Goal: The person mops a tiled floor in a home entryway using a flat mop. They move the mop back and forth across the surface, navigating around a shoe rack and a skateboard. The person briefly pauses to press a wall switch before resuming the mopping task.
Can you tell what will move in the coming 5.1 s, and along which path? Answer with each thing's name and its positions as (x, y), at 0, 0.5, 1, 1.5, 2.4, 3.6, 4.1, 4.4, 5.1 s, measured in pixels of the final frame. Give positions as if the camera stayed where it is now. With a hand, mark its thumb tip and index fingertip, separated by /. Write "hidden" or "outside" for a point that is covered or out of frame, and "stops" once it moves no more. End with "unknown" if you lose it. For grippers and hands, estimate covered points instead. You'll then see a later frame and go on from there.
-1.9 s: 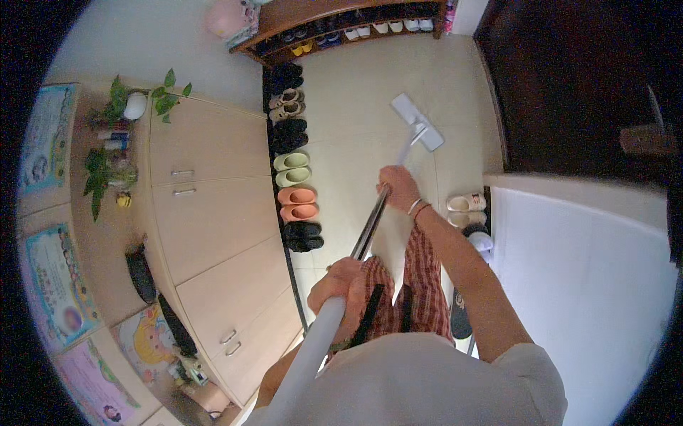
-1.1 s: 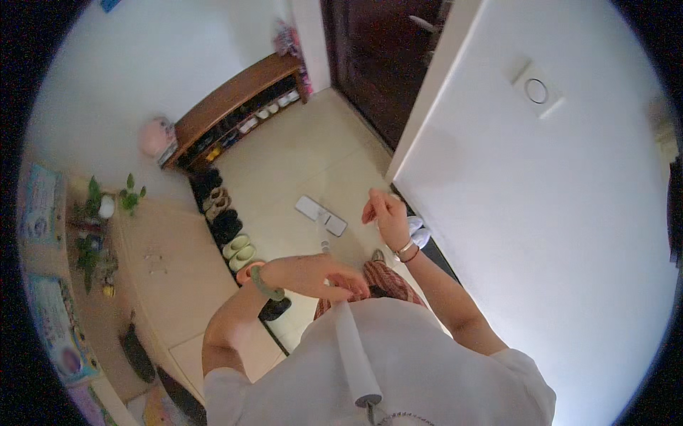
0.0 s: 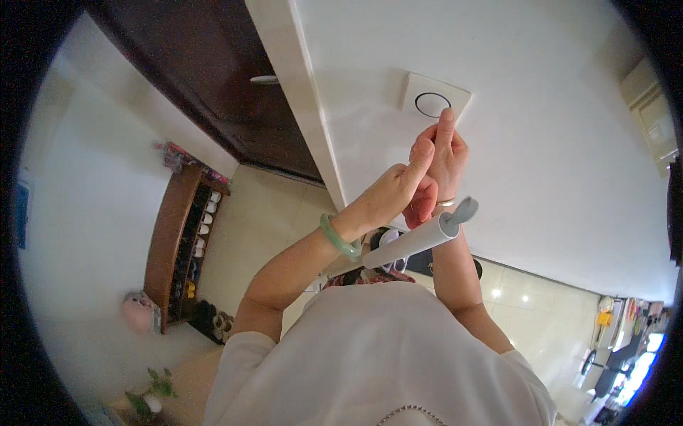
white flat mop with metal pole: (346, 273) (346, 273) (357, 265) (315, 293) (287, 334) (209, 203) (229, 216) (260, 234) (268, 318)
left hand: (431, 147)/(418, 215) (422, 102)/(411, 162) (442, 176)/(429, 188) (306, 310)/(288, 303) (276, 378)/(270, 385) (182, 208)/(180, 218) (177, 224)/(182, 236) (212, 253)/(216, 264) (233, 361)/(238, 371)
right hand: (450, 109)/(423, 144) (444, 109)/(422, 131) (446, 126)/(416, 146) (318, 299)/(302, 278) (286, 319)/(287, 316) (212, 204)/(215, 201) (231, 215)/(235, 213) (262, 230)/(267, 229) (266, 314)/(272, 311)

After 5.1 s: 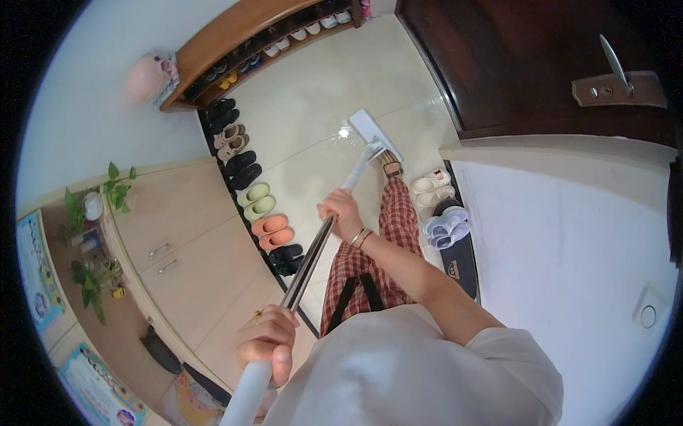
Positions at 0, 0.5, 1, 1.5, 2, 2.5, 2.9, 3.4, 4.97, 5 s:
white flat mop with metal pole: (327, 227) (304, 199) (376, 55) (285, 55) (236, 102) (224, 142) (233, 182) (245, 203) (249, 149) (253, 143)
left hand: (291, 347)/(281, 351) (263, 346)/(253, 346) (372, 80)/(349, 84) (232, 74)/(220, 93) (205, 148)/(207, 161) (202, 193)/(210, 199) (206, 263)/(218, 271) (206, 300)/(223, 305) (230, 216)/(237, 223) (239, 199)/(243, 206)
right hand: (320, 208)/(331, 214) (314, 190)/(323, 192) (379, 66)/(385, 69) (305, 65)/(310, 65) (254, 105)/(258, 102) (243, 142)/(243, 139) (259, 178)/(259, 176) (275, 192)/(275, 193) (279, 143)/(276, 142) (279, 133)/(276, 133)

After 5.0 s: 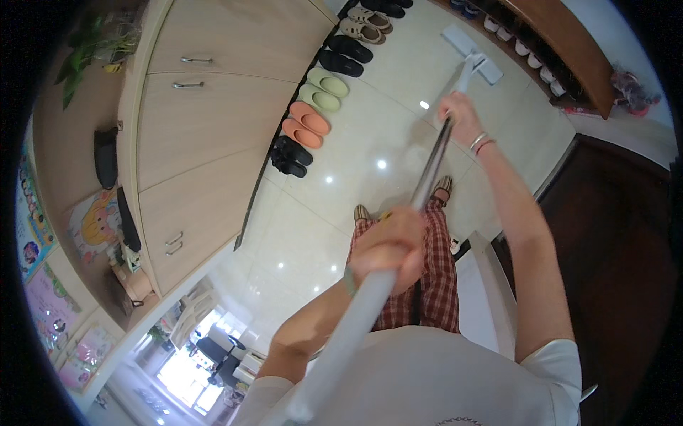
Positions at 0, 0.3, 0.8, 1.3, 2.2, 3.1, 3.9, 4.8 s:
white flat mop with metal pole: (445, 132) (405, 185) (470, 139) (389, 222) (456, 174) (479, 139) (431, 144) (413, 158)
left hand: (418, 251)/(409, 255) (317, 328)/(318, 329) (432, 237)/(424, 244) (292, 366)/(292, 360) (389, 298)/(381, 303) (449, 237)/(438, 246) (375, 245)/(366, 256) (358, 267)/(347, 278)
right hand: (443, 118)/(445, 117) (403, 166)/(406, 168) (464, 124)/(468, 125) (388, 203)/(387, 204) (447, 157)/(451, 157) (474, 122)/(474, 121) (434, 124)/(437, 124) (419, 140)/(422, 138)

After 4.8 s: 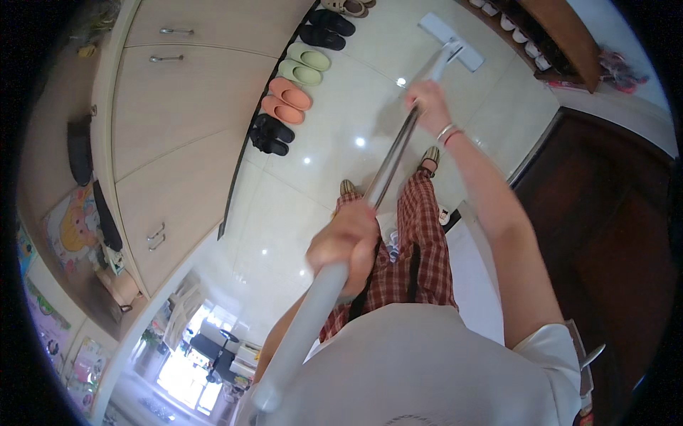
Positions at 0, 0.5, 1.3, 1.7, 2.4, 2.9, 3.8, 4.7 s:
white flat mop with metal pole: (411, 120) (402, 136) (381, 161) (345, 206) (378, 172) (377, 182) (334, 249) (477, 219)
left hand: (371, 237)/(361, 251) (342, 303)/(331, 306) (348, 326)/(331, 313) (291, 327)/(298, 335) (339, 278)/(340, 280) (297, 304)/(296, 308) (262, 363)/(258, 356) (438, 298)/(426, 303)
right hand: (409, 106)/(412, 104) (392, 126)/(395, 127) (376, 143)/(376, 144) (349, 183)/(346, 184) (382, 148)/(383, 147) (375, 167)/(372, 167) (333, 220)/(331, 221) (462, 188)/(464, 193)

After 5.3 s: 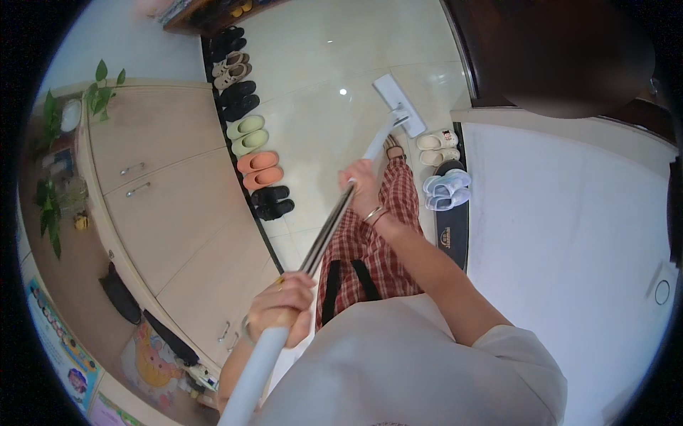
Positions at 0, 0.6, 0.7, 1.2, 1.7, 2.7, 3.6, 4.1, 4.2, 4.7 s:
white flat mop with metal pole: (346, 197) (321, 167) (320, 149) (324, 263) (320, 223) (311, 285) (304, 264) (314, 328) (312, 301) (347, 263)
left hand: (310, 308)/(293, 318) (301, 274)/(304, 289) (304, 244)/(311, 262) (319, 378)/(329, 380) (328, 314)/(338, 323) (321, 363)/(325, 369) (313, 343)/(317, 342) (306, 415)/(314, 412) (303, 389)/(315, 389) (341, 337)/(340, 346)
right hand: (340, 175)/(349, 181) (326, 155)/(327, 157) (329, 140)/(329, 142) (331, 243)/(333, 244) (327, 201)/(327, 201) (320, 256)/(319, 257) (313, 230)/(313, 233) (327, 305)/(327, 305) (325, 275)/(324, 276) (359, 227)/(357, 229)

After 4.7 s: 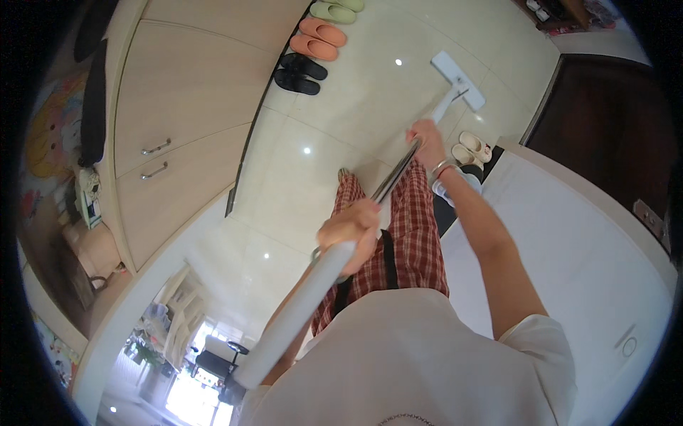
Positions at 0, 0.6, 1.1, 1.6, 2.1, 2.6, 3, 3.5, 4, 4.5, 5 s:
white flat mop with metal pole: (411, 152) (281, 237) (377, 148) (292, 269) (328, 200) (225, 267) (231, 300) (210, 275) (220, 296) (246, 270) (253, 288)
left hand: (374, 229)/(359, 242) (235, 370)/(224, 362) (339, 235)/(336, 241) (261, 385)/(257, 384) (293, 287)/(282, 296) (191, 345)/(198, 347) (205, 378)/(212, 377) (196, 364)/(198, 364) (193, 365)/(202, 374) (217, 354)/(223, 355) (221, 355)/(219, 363)
right hand: (413, 140)/(413, 138) (279, 215)/(292, 217) (384, 129)/(386, 132) (297, 249)/(303, 248) (346, 166)/(349, 169) (242, 241)/(244, 244) (252, 283)/(251, 283) (232, 247)/(234, 248) (239, 280)/(239, 279) (271, 249)/(271, 247) (265, 267)/(268, 269)

